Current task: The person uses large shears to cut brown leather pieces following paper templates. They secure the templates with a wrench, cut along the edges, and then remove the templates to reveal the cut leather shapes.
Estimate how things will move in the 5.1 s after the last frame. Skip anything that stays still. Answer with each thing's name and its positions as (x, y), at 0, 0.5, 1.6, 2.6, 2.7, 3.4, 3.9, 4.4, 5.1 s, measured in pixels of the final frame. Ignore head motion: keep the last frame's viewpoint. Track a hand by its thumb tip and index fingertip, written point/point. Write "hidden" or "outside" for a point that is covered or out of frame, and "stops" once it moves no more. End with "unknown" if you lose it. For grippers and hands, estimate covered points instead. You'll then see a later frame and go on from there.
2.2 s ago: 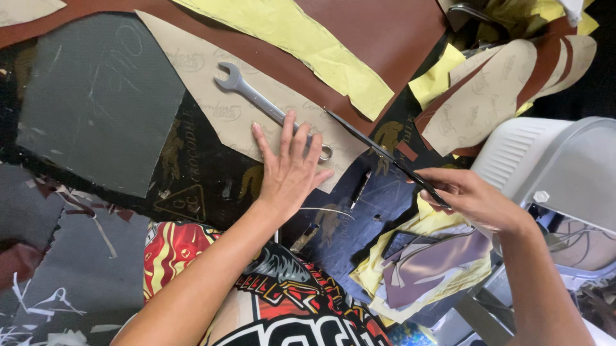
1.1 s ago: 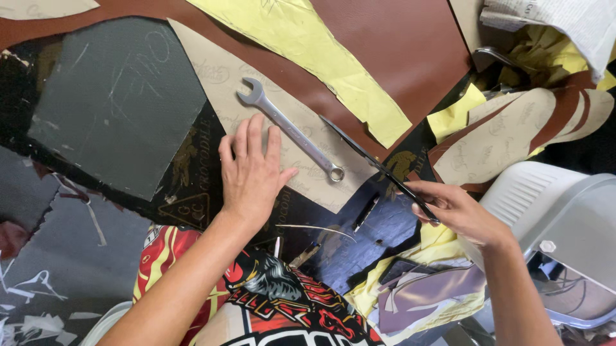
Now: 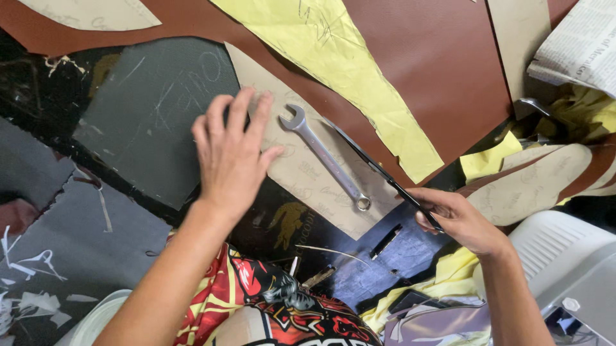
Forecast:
large black shears: (391, 181) (378, 166) (369, 160) (348, 138) (345, 134) (339, 125) (343, 121) (341, 120) (337, 116)
left hand: (280, 153)/(267, 101) (277, 150)/(254, 84) (267, 138)/(245, 74) (267, 139)/(243, 74) (266, 140)/(242, 75) (268, 139)/(243, 74) (269, 140)/(243, 74) (269, 139)/(243, 75) (271, 141)/(246, 79)
right hand: (420, 217)/(401, 195) (409, 203)/(394, 183) (416, 194)/(386, 174) (384, 169)/(362, 150) (380, 163)/(360, 148) (378, 150)/(353, 139) (388, 143)/(361, 130) (383, 141)/(362, 131) (377, 141)/(359, 128)

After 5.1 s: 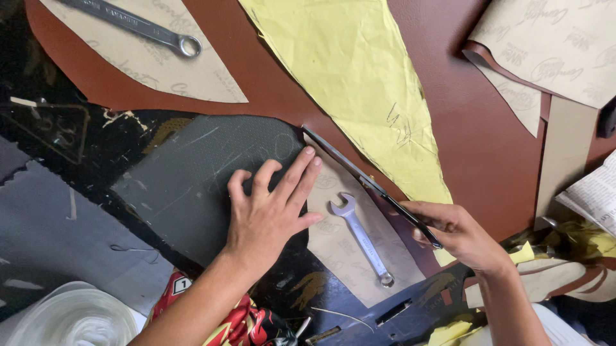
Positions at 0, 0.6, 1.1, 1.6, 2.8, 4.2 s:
large black shears: (377, 190) (374, 252) (411, 270) (394, 284) (406, 280) (406, 280)
silver combination wrench: (361, 238) (361, 238) (364, 222) (387, 174) (397, 104) (397, 104)
cut leather piece with beige backing showing: (356, 233) (356, 233) (356, 233) (356, 233) (356, 233) (316, 225)
white marking pen: (303, 328) (303, 328) (303, 328) (303, 328) hidden (375, 289)
left hand: (319, 216)/(314, 159) (298, 205)/(301, 175) (352, 217)/(362, 212) (361, 170)/(382, 176) (317, 304)/(319, 299) (303, 306)/(315, 293)
right hand: (415, 229)/(398, 209) (392, 310)/(375, 285) (388, 307)/(387, 291) (368, 315)/(377, 301) (326, 309)/(335, 297) (362, 275)/(367, 267)

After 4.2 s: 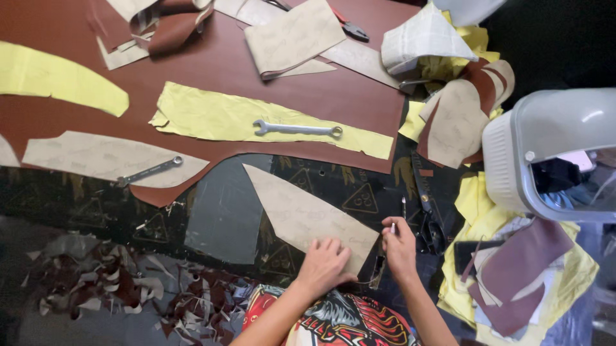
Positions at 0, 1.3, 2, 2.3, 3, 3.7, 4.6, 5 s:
cut leather piece with beige backing showing: (310, 219) (291, 205) (293, 201) (293, 201) (293, 201) (293, 201) (286, 197) (247, 192)
tapered brown leather piece: hidden (335, 246) (338, 236) (338, 236) (338, 236) (338, 236) (325, 245) (325, 222)
white marking pen: (393, 230) (383, 244) (348, 260) (337, 254) (333, 256) (332, 261) (360, 232) (380, 207)
left hand: (349, 277)/(344, 258) (291, 230)/(290, 225) (338, 272)/(334, 231) (337, 271)/(333, 229) (339, 268)/(333, 228) (339, 268)/(331, 229) (301, 223)/(301, 202) (272, 200)/(270, 182)
right hand: (387, 234)/(383, 226) (376, 247)/(379, 235) (353, 262)/(350, 253) (343, 258)/(341, 252) (339, 259)/(338, 254) (339, 266)/(337, 261) (351, 246)/(358, 243) (394, 232)/(393, 225)

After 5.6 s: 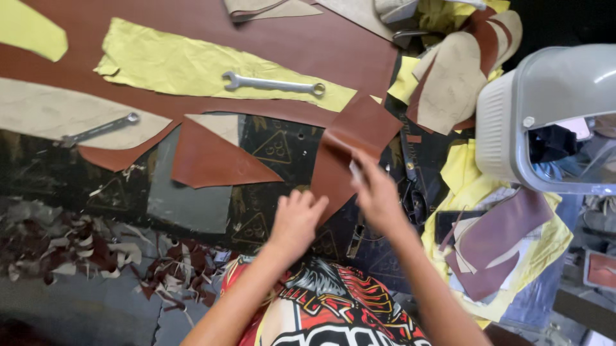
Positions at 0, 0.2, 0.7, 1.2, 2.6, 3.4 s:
cut leather piece with beige backing showing: (214, 154) (214, 154) (214, 154) (214, 154) (214, 154) (245, 173)
white marking pen: (356, 173) (343, 205) (329, 206) (333, 212) (384, 199) (361, 224)
left hand: (309, 219)/(325, 199) (310, 217)/(324, 184) (318, 225)/(327, 179) (317, 226)/(327, 180) (320, 232)/(334, 191) (235, 188)/(230, 182)
right hand: (357, 181)/(358, 152) (342, 212)/(342, 199) (328, 215)/(326, 207) (336, 218)/(334, 210) (382, 203)/(380, 190) (358, 226)/(353, 217)

